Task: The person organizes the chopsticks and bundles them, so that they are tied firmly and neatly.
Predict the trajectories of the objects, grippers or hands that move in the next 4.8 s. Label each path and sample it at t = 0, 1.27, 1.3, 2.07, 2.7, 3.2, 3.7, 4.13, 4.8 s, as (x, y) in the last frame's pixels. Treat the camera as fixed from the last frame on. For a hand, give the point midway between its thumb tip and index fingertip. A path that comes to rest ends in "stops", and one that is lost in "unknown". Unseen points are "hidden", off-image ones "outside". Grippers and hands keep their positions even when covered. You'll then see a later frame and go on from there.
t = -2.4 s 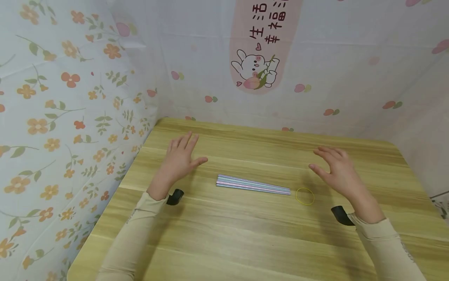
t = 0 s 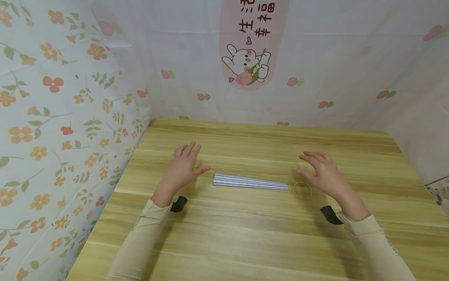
left hand: (206, 156) (214, 165) (214, 165) (219, 172) (222, 178) (223, 179) (222, 180) (222, 182) (222, 184)
right hand: (302, 165) (291, 173) (290, 174) (284, 179) (281, 183) (279, 185) (279, 186) stops

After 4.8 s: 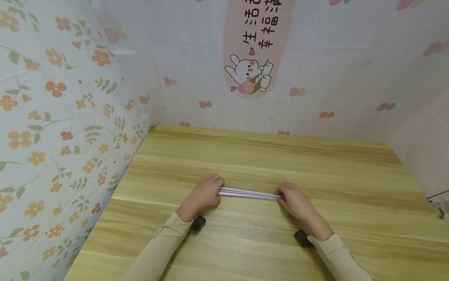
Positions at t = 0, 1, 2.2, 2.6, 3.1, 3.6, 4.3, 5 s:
bundle of pastel chopsticks: (250, 194) (251, 194) (252, 190) (251, 191) (252, 190) (253, 189) (254, 185) (254, 183)
left hand: (222, 192) (223, 193) (223, 191) (223, 192) (225, 191) (229, 191) (226, 187) (226, 184)
right hand: (280, 199) (280, 199) (279, 195) (279, 196) (279, 194) (280, 191) (281, 186) (276, 180)

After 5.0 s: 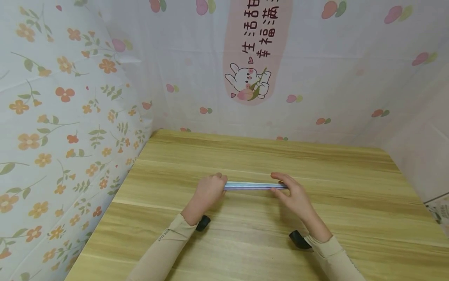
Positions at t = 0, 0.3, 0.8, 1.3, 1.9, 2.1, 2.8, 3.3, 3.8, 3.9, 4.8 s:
right hand: (275, 183) (273, 184) (275, 183) (276, 183) (279, 176) (279, 175) (278, 176) (278, 176) (281, 175) (282, 176) (290, 176)

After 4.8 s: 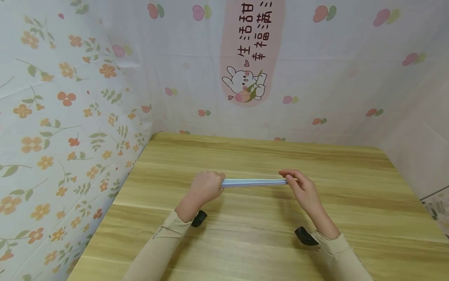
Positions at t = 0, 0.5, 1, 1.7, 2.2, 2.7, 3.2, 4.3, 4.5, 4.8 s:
bundle of pastel chopsticks: (253, 183) (252, 179) (251, 179) (251, 175) stops
left hand: (222, 185) (219, 182) (218, 181) (218, 178) stops
right hand: (287, 175) (299, 177) (305, 187) (307, 202) (304, 213) (305, 216) (307, 212) (303, 209) stops

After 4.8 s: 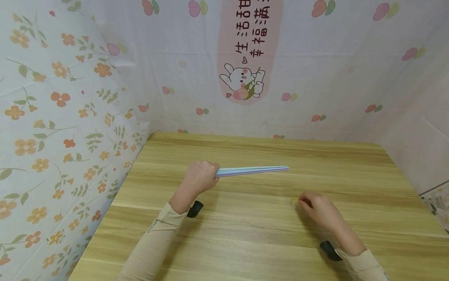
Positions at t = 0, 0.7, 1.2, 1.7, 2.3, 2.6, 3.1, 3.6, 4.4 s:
yellow rubber band: (297, 202) (296, 200) (294, 182) (295, 177) (291, 170) (287, 170) (277, 172) (276, 175) (278, 177)
right hand: (302, 204) (299, 199) (297, 183) (301, 173) (298, 167) (293, 166) (283, 176) (280, 181) (284, 184)

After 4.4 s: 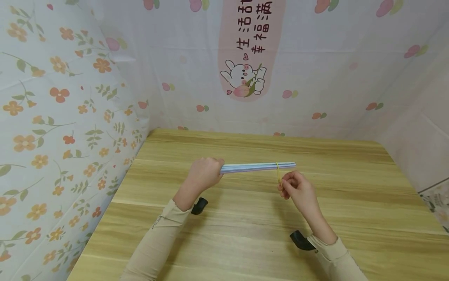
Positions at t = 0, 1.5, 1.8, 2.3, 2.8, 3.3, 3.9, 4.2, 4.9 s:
yellow rubber band: (279, 175) (286, 168) (288, 168) (287, 168) (287, 167) (283, 167) (281, 170) (281, 172) (280, 175)
right hand: (284, 182) (295, 165) (297, 164) (292, 162) (288, 164) (288, 167) (289, 171) (287, 177) (286, 187)

